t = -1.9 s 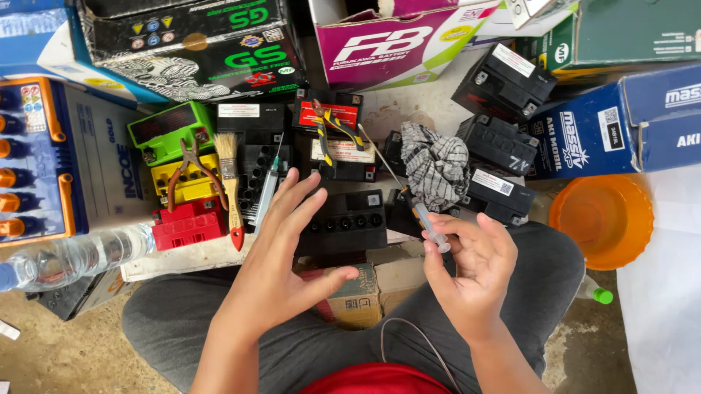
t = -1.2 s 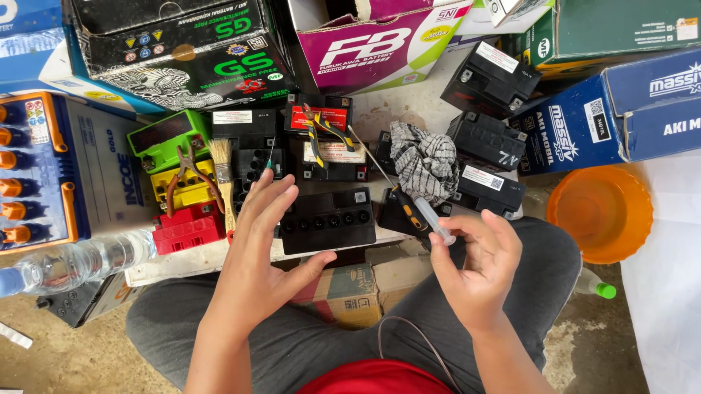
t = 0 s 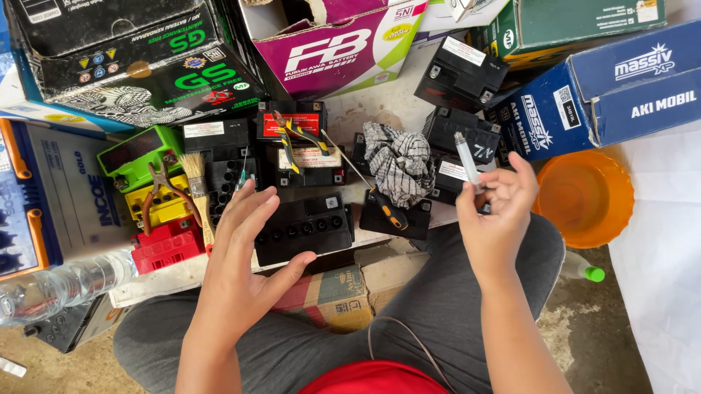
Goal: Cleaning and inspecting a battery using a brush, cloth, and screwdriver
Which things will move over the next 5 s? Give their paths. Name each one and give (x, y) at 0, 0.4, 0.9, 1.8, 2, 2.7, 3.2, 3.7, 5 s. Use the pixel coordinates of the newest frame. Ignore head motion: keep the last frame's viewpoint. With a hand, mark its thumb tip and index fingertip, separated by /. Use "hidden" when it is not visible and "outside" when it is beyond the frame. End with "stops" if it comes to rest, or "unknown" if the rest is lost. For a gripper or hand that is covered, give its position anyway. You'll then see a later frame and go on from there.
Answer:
clear syringe without needle: (468, 161) (459, 149) (442, 150) stops
black battery cap strip: (228, 181) (228, 181) (228, 181) (210, 195) (170, 201) (296, 231) (279, 238) (278, 233) (295, 233)
left hand: (307, 254)/(276, 202) (239, 228)/(229, 194) (218, 210)/(205, 191) (221, 193)/(211, 187) (188, 190)/(179, 184) (295, 246)/(299, 224) (262, 237)/(261, 213) (254, 233)/(246, 199) (260, 232)/(271, 199)
right hand: (470, 186)/(512, 157) (458, 169)/(482, 138) (456, 184)/(488, 153) (442, 202)/(465, 177) (446, 201)/(470, 179) (333, 247)/(330, 234) (327, 239)/(318, 224) (325, 234)/(315, 216) (348, 211)/(339, 188)

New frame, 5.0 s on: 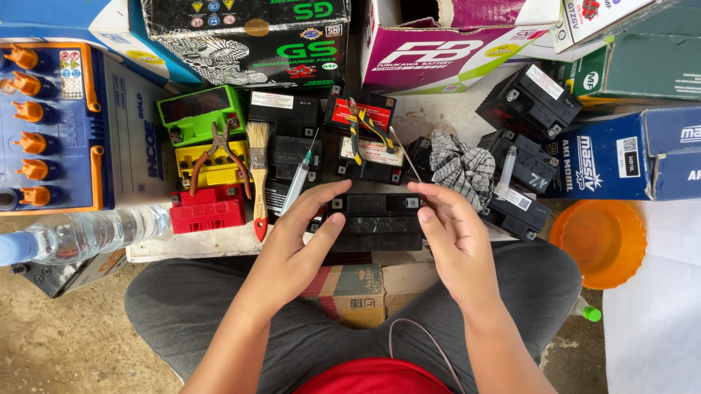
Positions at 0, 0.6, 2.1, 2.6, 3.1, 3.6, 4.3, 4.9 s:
left hand: (340, 217)/(350, 186) (353, 215)/(354, 188) (369, 219)/(360, 186) (384, 221)/(369, 179) (386, 219)/(369, 175) (388, 223)/(362, 173) (381, 216)/(359, 171) (351, 210)/(352, 168)
right hand: (423, 213)/(415, 188) (413, 212)/(411, 182) (398, 222)/(401, 183) (407, 225)/(405, 182) (402, 225)/(399, 186) (409, 226)/(403, 191) stops

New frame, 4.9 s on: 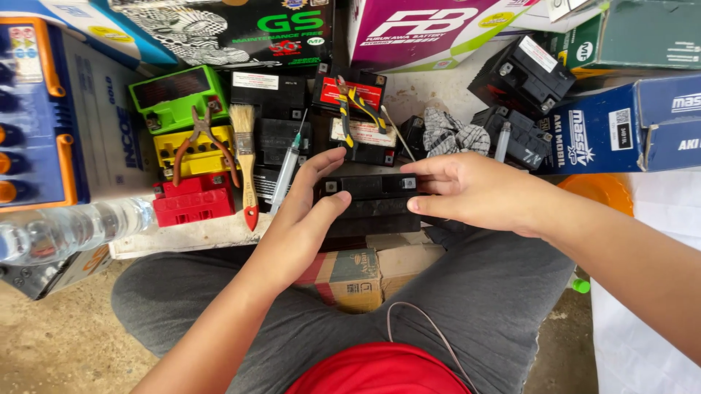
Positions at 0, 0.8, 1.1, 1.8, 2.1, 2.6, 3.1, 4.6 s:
black battery cap strip: (370, 207) (371, 207) (370, 206) (366, 208) (364, 215) (352, 217) (351, 219) (363, 210)
black six-cell motorcycle battery: (369, 204) (370, 202) (370, 202) (367, 203) (364, 212) (352, 215) (351, 216) (363, 209)
screwdriver with black and orange handle: (406, 149) (406, 149) (406, 149) (406, 149) (406, 149) (406, 149) (406, 149) (435, 184)
left hand: (345, 191)/(344, 148) (346, 207)/(349, 161) (344, 207)/(348, 160) (345, 206)/(347, 159) (347, 207)/(349, 159) (352, 252)/(346, 178) (356, 251)/(343, 180) (366, 243)/(340, 172)
right hand: (407, 210)/(400, 172) (392, 209)/(393, 175) (395, 203)/(394, 167) (382, 205)/(381, 172) (380, 221)/(374, 166) (369, 233)/(367, 206) (371, 228)/(370, 210) (448, 212)/(451, 188)

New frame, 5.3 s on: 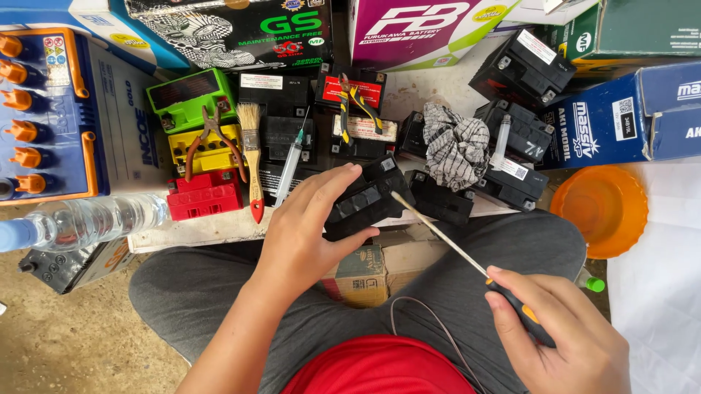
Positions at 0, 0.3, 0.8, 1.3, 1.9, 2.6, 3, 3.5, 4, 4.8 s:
screwdriver with black and orange handle: (484, 274) (478, 273) (470, 275) (447, 274) (443, 269) (439, 253) (434, 254) (434, 253) (435, 262) (441, 241)
left hand: (373, 226)/(357, 170) (374, 225)/(352, 166) (375, 227)/(348, 170) (376, 227)/(364, 182) (372, 233)/(381, 187) (371, 234)/(371, 183) stops
right hand: (497, 291)/(493, 271) (493, 287)/(485, 271) (485, 287)/(475, 274) (456, 300)/(454, 280) (453, 295)/(449, 265) (461, 294)/(444, 256) (444, 289)/(436, 254) (444, 284)/(436, 253) (446, 290)/(435, 254) (452, 263)/(445, 243)

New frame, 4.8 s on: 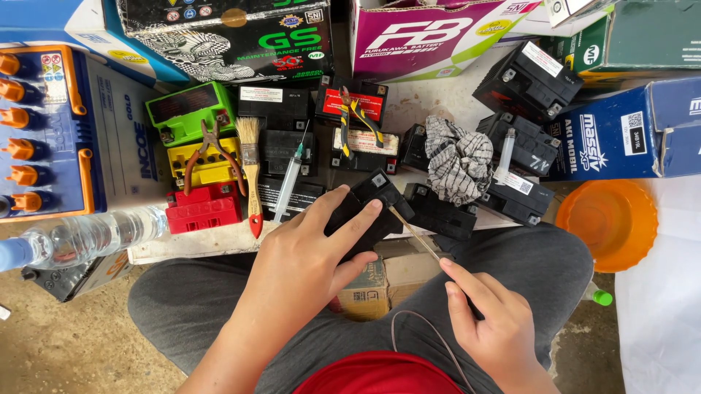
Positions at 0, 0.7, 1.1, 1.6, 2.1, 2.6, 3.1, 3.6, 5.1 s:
screwdriver with black and orange handle: (442, 263) (448, 258) (447, 252) (449, 258) (446, 260) (436, 263) (433, 268) (436, 251) (458, 222)
left hand: (371, 253)/(374, 203) (373, 254)/(374, 202) (371, 254)/(378, 202) (372, 253)/(379, 200) (386, 240)/(382, 198) (385, 238)/(387, 201) (386, 235)/(387, 198) (376, 227)/(382, 201) (371, 230)/(369, 201)
right hand: (454, 284)/(447, 263) (467, 286)/(451, 258) (464, 275)/(448, 250) (459, 274)/(442, 250) (466, 292)/(451, 260) (445, 289)/(437, 260) (443, 284)/(426, 256) (447, 277)/(436, 247) (448, 225)/(448, 207)

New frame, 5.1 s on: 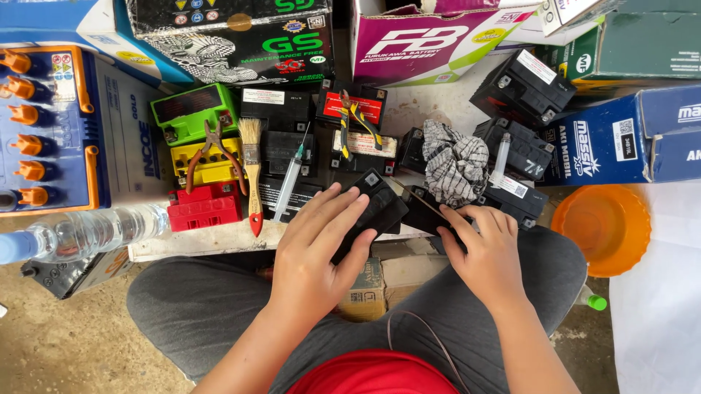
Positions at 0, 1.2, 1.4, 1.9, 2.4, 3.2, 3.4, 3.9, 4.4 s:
screwdriver with black and orange handle: (453, 223) hidden hidden hidden (432, 242) stops
left hand: (368, 229)/(366, 201) (347, 234)/(322, 187) (340, 242)/(325, 198) (334, 227)/(324, 184) (333, 223)/(315, 178) (334, 226)/(309, 175) (334, 226)/(308, 176) (332, 223)/(313, 177) (334, 222)/(314, 175)
right hand: (444, 227)/(444, 209) (370, 208)/(358, 171) (362, 214)/(356, 165) (367, 212)/(373, 172) (366, 214)/(378, 179) (361, 221)/(379, 174) (364, 220)/(378, 174) (386, 211)/(383, 172) (390, 204)/(384, 175)

